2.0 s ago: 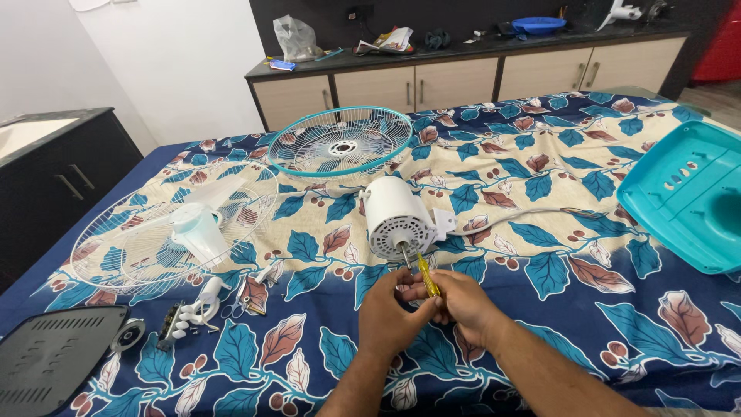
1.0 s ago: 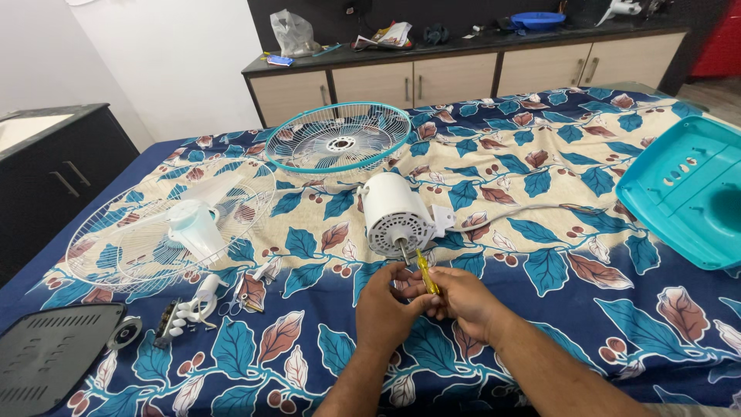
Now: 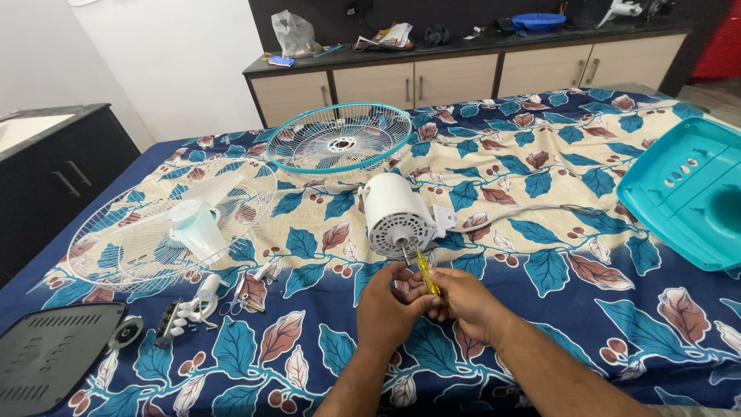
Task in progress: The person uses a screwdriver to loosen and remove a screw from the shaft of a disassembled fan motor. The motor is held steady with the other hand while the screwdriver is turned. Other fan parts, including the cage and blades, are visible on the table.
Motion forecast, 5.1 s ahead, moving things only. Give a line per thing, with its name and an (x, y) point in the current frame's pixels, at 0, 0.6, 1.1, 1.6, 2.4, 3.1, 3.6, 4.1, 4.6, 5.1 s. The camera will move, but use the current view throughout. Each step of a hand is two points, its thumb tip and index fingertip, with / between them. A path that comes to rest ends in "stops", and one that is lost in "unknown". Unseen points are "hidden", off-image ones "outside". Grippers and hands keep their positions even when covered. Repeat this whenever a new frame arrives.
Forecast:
left hand: (436, 302)/(404, 267) (439, 300)/(403, 265) (439, 299)/(394, 257) stops
right hand: (435, 271)/(415, 280) (435, 271)/(414, 279) (438, 274)/(423, 281) (433, 276)/(421, 283) (424, 267)/(417, 279) (424, 270)/(419, 270) (438, 268)/(425, 277) (439, 271)/(425, 277) (429, 264)/(419, 265) (428, 264)/(421, 265)

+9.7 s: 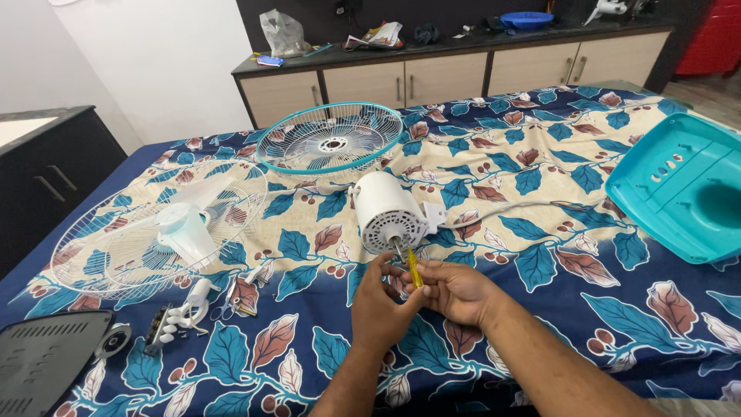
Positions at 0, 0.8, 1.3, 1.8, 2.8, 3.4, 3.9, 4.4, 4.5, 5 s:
yellow-handled screwdriver: (413, 268) (425, 261) (415, 250) (419, 254) (420, 272) stops
left hand: (429, 292)/(392, 255) (394, 254)/(405, 268) (396, 252)/(408, 269) (398, 252)/(405, 268) (401, 253)/(410, 268) (443, 301)/(416, 270) (441, 296)/(414, 266) (439, 294)/(411, 264) (439, 295)/(410, 266) (439, 296)/(417, 267)
right hand: (423, 263)/(409, 268) (431, 250)/(413, 259) (411, 250)/(410, 248) (417, 262)/(422, 244) (416, 261)/(413, 262) (413, 255)/(411, 262) (424, 271)/(410, 263) (429, 278)/(411, 269) (426, 278)/(410, 266) (423, 265)/(408, 272)

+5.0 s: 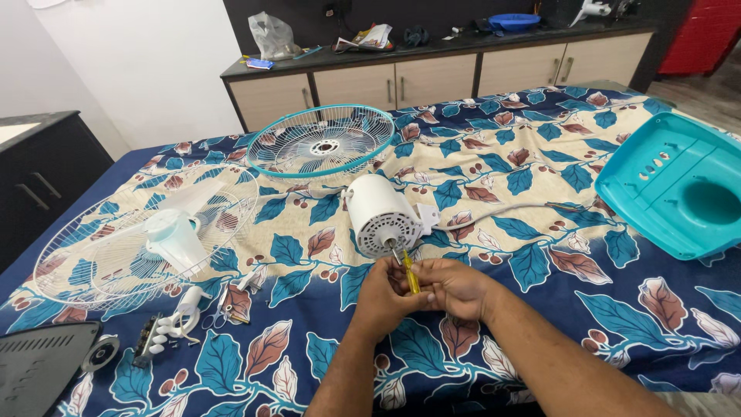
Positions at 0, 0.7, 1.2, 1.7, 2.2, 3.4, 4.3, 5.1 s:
yellow-handled screwdriver: (410, 272) (412, 270) (416, 269) (414, 270) (416, 268) (414, 268) (426, 250) (421, 239)
left hand: (432, 296)/(409, 268) (433, 297)/(411, 266) (429, 295)/(410, 266) (430, 295)/(411, 268) (431, 295)/(410, 269) (430, 291)/(410, 268) (410, 262)/(402, 265) (406, 251)/(347, 208)
right hand: (415, 266)/(401, 274) (418, 269)/(406, 266) (415, 259)/(406, 265) (415, 265)/(404, 267) (424, 261)/(408, 271) (425, 269)/(412, 267) (429, 266)/(420, 261) (422, 241)/(423, 238)

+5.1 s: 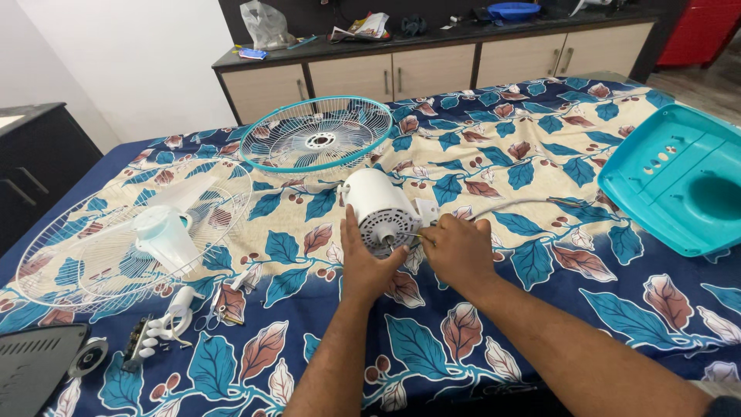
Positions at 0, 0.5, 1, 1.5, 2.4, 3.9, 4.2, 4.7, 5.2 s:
yellow-handled screwdriver: (421, 237) (427, 232) (427, 230) (418, 242) (409, 268) (444, 255) (443, 253) (431, 249) (421, 245)
white fan motor: (380, 208) (379, 208) (377, 209) (378, 208) (378, 211) (370, 224) stops
left hand: (406, 251)/(345, 206) (400, 253)/(348, 208) (400, 252)/(346, 211) (399, 252)/(347, 212) (399, 253)/(348, 215) (387, 254)/(365, 244) (391, 260)/(315, 204) (381, 266)/(328, 215) (379, 266)/(326, 216)
right hand: (422, 240)/(423, 236) (419, 237)/(422, 231) (420, 234)/(421, 231) (415, 245)/(418, 243) (412, 252)/(397, 259) (438, 245)/(439, 254) (436, 242)/(437, 257) (429, 259)/(433, 250) (424, 246)/(443, 264)

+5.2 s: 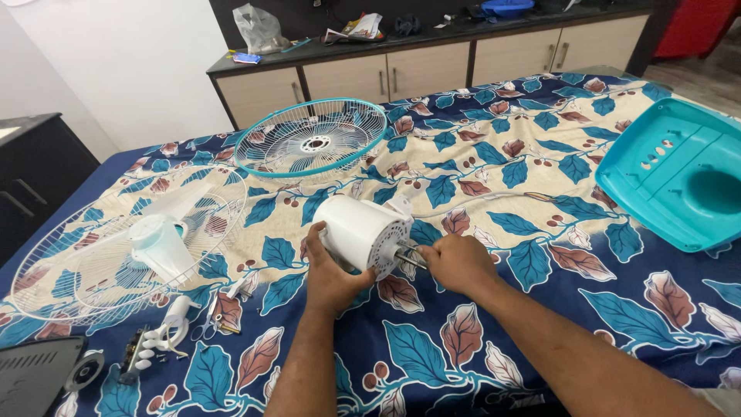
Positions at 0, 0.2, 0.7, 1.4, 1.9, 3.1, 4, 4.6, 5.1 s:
right hand: (418, 250)/(438, 268) (416, 255)/(429, 252) (424, 247)/(426, 258) (422, 253)/(431, 254) (425, 248)/(432, 261) (426, 261)/(425, 249) (430, 260)/(436, 250) (427, 253)/(429, 257) (420, 254)/(426, 249)

